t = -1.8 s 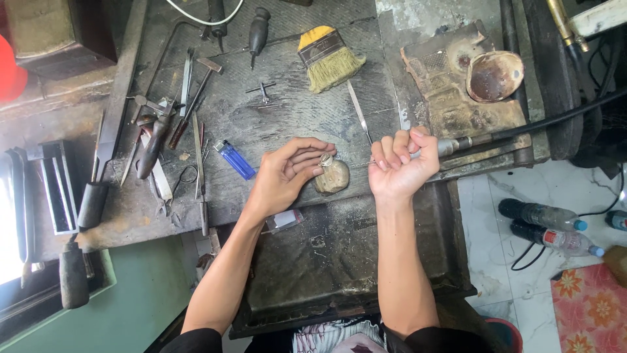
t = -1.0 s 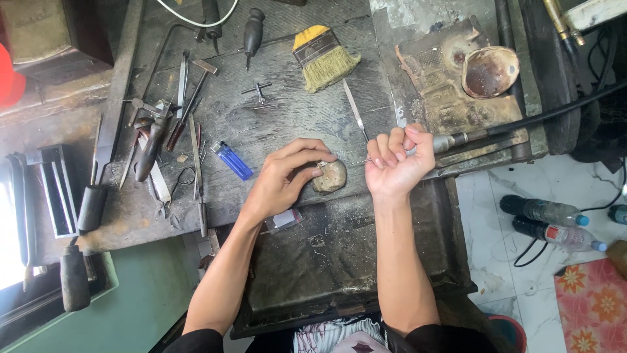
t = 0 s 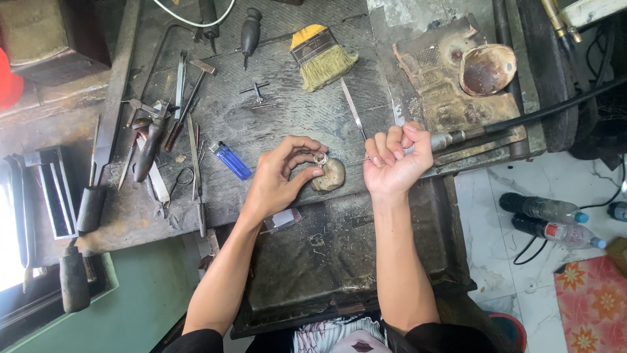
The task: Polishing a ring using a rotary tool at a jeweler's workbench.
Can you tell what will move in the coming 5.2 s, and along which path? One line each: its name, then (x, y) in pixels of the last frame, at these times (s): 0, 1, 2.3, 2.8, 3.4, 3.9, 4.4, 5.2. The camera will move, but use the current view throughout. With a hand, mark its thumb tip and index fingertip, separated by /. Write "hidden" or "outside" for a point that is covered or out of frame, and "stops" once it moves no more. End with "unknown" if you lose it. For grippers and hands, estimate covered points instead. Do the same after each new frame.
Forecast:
silver rotary tool handpiece with black flexible shaft: (431, 144) (431, 143) (431, 144) (431, 144) (432, 143) (428, 144) (416, 154) (406, 168)
left hand: (323, 169)/(318, 146) (325, 168)/(321, 157) (322, 167)/(319, 161) (317, 162)/(316, 157) (320, 167)/(318, 146) (316, 166)/(325, 157) (318, 168)/(322, 162) (317, 167)/(319, 165)
right hand: (411, 128)/(413, 147) (410, 127)/(412, 146) (411, 130)/(414, 149) (413, 129)/(413, 149) (411, 129)/(414, 148) (407, 125)/(406, 146) (402, 124)/(390, 151) (382, 136)/(383, 160)

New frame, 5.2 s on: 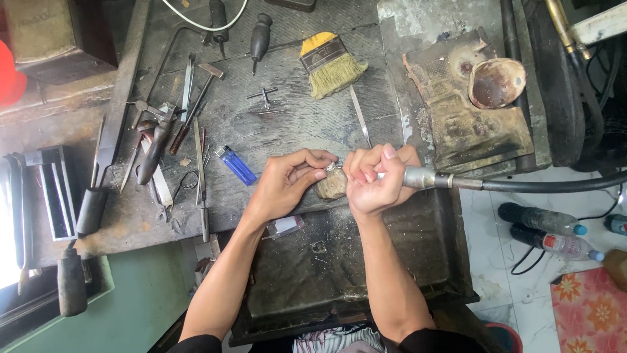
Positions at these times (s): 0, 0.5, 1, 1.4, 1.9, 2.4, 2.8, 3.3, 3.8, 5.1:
silver rotary tool handpiece with black flexible shaft: (413, 177) (413, 178) (406, 176) (407, 178) (408, 179) (407, 178) (408, 179) (401, 168) (399, 161) (401, 155)
right hand: (391, 146)/(391, 169) (391, 147)/(391, 170) (383, 144)/(383, 168) (391, 146)/(377, 182) (391, 148)/(375, 184) (393, 146)/(373, 183) (392, 146)/(374, 183) (372, 140)/(373, 164) (366, 137)/(370, 162) (365, 136)/(374, 158)

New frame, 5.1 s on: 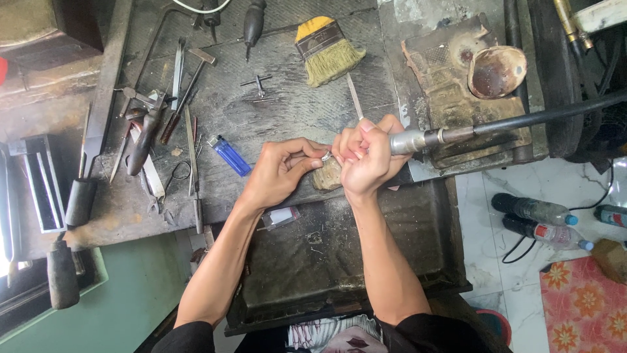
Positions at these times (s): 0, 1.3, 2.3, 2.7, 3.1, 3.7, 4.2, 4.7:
silver rotary tool handpiece with black flexible shaft: (401, 143) (398, 143) (428, 164) (431, 163) (420, 161) (409, 160) (405, 161) (401, 160)
left hand: (318, 163)/(318, 163) (320, 161)/(319, 162) (319, 164)/(323, 155) (319, 164)/(323, 151) (320, 164)/(321, 156) (320, 161)/(321, 156) (320, 160)/(320, 160) (318, 162)/(317, 164)
right hand: (364, 124)/(373, 146) (360, 125)/(369, 148) (428, 132)/(405, 154) (426, 134)/(405, 157) (409, 125)/(396, 155) (390, 126)/(383, 152) (382, 131)/(380, 154) (369, 136)/(375, 158)

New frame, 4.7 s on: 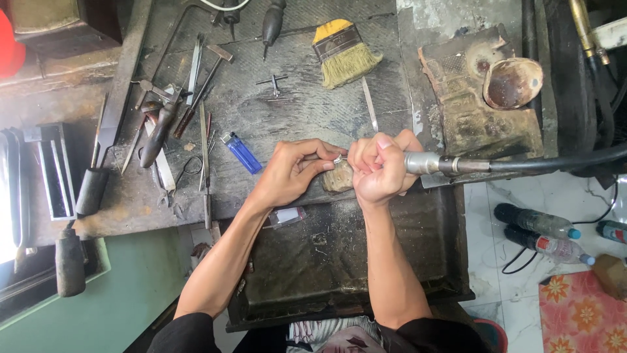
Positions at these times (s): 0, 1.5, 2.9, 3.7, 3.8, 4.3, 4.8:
small silver ring: (339, 160) (337, 159) (331, 151) (325, 150) (324, 149) (328, 152) (337, 159)
silver rotary tool handpiece with black flexible shaft: (415, 163) (411, 156) (438, 176) (443, 178) (443, 178) (442, 176) (435, 172)
left hand: (331, 161)/(329, 163) (330, 162)/(330, 163) (326, 155)/(331, 142) (314, 142)/(321, 143) (314, 141)/(322, 142) (321, 150)/(327, 142) (334, 169)/(337, 154)
right hand: (384, 138)/(389, 160) (375, 136)/(381, 158) (415, 150)/(414, 172) (423, 153)/(419, 175) (424, 152)/(416, 180) (415, 153)/(417, 173) (410, 140)/(409, 164)

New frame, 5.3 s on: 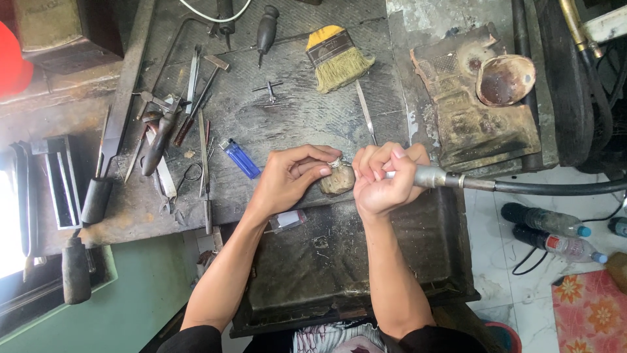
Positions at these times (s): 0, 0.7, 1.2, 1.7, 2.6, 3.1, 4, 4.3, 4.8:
right hand: (403, 148)/(396, 180) (388, 150)/(387, 175) (382, 150)/(387, 170) (379, 150)/(384, 169) (400, 151)/(399, 173) (392, 152)/(393, 171) stops

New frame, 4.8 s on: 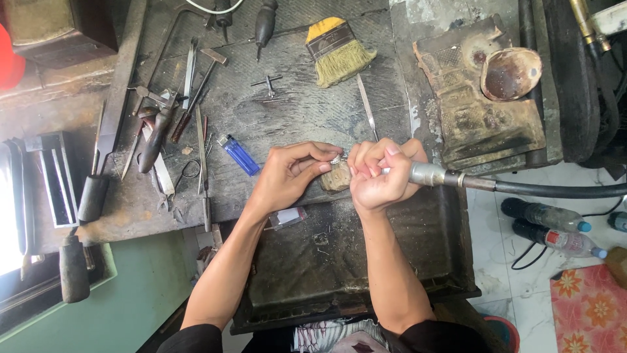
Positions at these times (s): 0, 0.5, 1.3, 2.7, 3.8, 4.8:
silver rotary tool handpiece with black flexible shaft: (420, 174) (416, 172) (416, 172) (414, 162) (414, 162) (432, 180)
right hand: (392, 146)/(394, 166) (384, 145)/(387, 165) (385, 144)/(386, 166) (379, 139)/(385, 161) (378, 139)/(383, 160) (425, 146)/(407, 171)

